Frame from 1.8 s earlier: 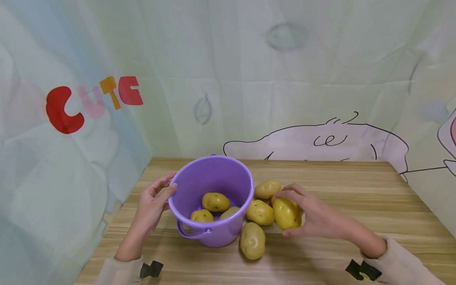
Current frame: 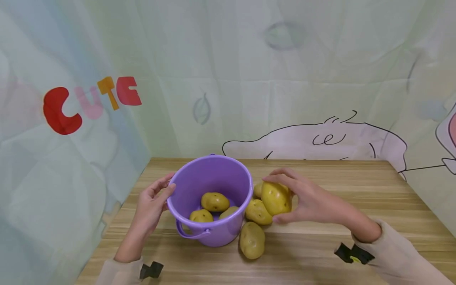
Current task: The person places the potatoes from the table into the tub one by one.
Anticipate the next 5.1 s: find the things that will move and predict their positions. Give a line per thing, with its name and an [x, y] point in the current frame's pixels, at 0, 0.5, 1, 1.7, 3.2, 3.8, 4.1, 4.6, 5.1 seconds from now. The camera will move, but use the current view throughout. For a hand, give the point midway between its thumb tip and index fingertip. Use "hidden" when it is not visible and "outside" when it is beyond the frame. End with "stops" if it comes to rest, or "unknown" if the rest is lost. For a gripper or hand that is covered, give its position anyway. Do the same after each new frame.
large glossy yellow potato: [276, 198] [271, 195] [263, 190] [250, 184] [221, 208] stops
right hand: [259, 198] [255, 194] [247, 190] [233, 184] [234, 180] [247, 182] [255, 187] [263, 192] [269, 200]

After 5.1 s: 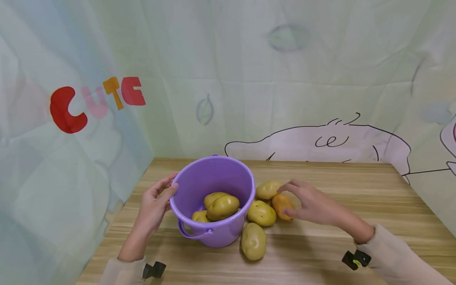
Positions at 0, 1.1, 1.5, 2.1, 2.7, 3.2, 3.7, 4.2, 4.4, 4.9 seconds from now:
right hand: [270, 201] [274, 216] [274, 215] [272, 211] [270, 209] [267, 207] [265, 207] [266, 207] [267, 206] [271, 205]

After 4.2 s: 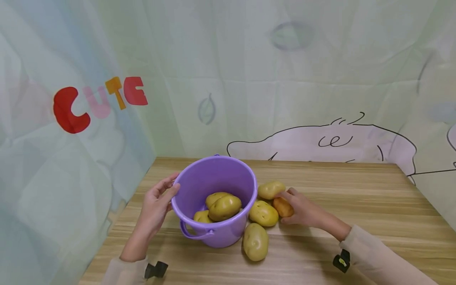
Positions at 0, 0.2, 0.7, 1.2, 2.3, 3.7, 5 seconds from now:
orange-brown potato: [284, 207] [284, 207] [288, 204] [293, 200] [294, 191] [293, 183] [283, 170]
right hand: [268, 208] [270, 207] [273, 205] [277, 201] [278, 192] [276, 184] [266, 171]

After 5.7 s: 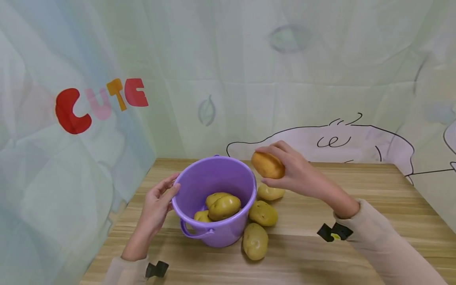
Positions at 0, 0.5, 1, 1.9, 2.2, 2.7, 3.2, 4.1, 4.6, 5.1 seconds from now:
orange-brown potato: [268, 165] [256, 165] [246, 168] [205, 196] stops
right hand: [251, 166] [239, 166] [229, 168] [230, 170] [238, 169] [249, 169] [253, 170] [254, 176] [255, 182] [255, 185]

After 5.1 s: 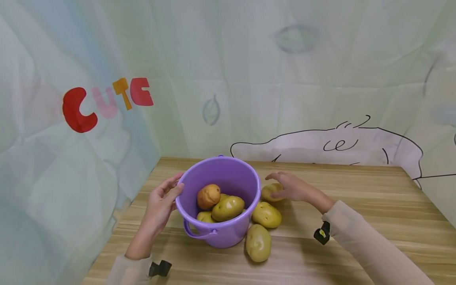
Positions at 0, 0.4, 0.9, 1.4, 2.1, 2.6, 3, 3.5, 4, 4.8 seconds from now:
pale yellow potato: [272, 192] [272, 192] [271, 192] [271, 193] [271, 193] [272, 191] [274, 188] [277, 183] [280, 176] [277, 167]
right hand: [259, 186] [258, 189] [258, 191] [258, 191] [259, 193] [259, 190] [262, 188] [263, 182] [264, 174] [260, 164]

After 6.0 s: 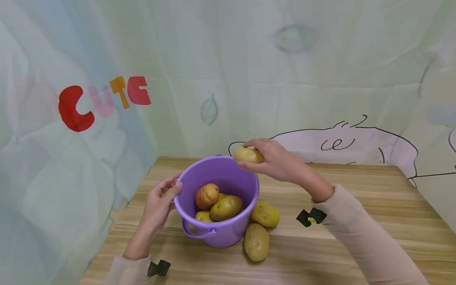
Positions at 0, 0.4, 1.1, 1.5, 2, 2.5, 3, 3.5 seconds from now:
pale yellow potato: [248, 157] [239, 160] [231, 162] [228, 185] stops
right hand: [233, 155] [224, 158] [216, 161] [220, 162] [229, 162] [240, 159] [252, 161] [258, 168]

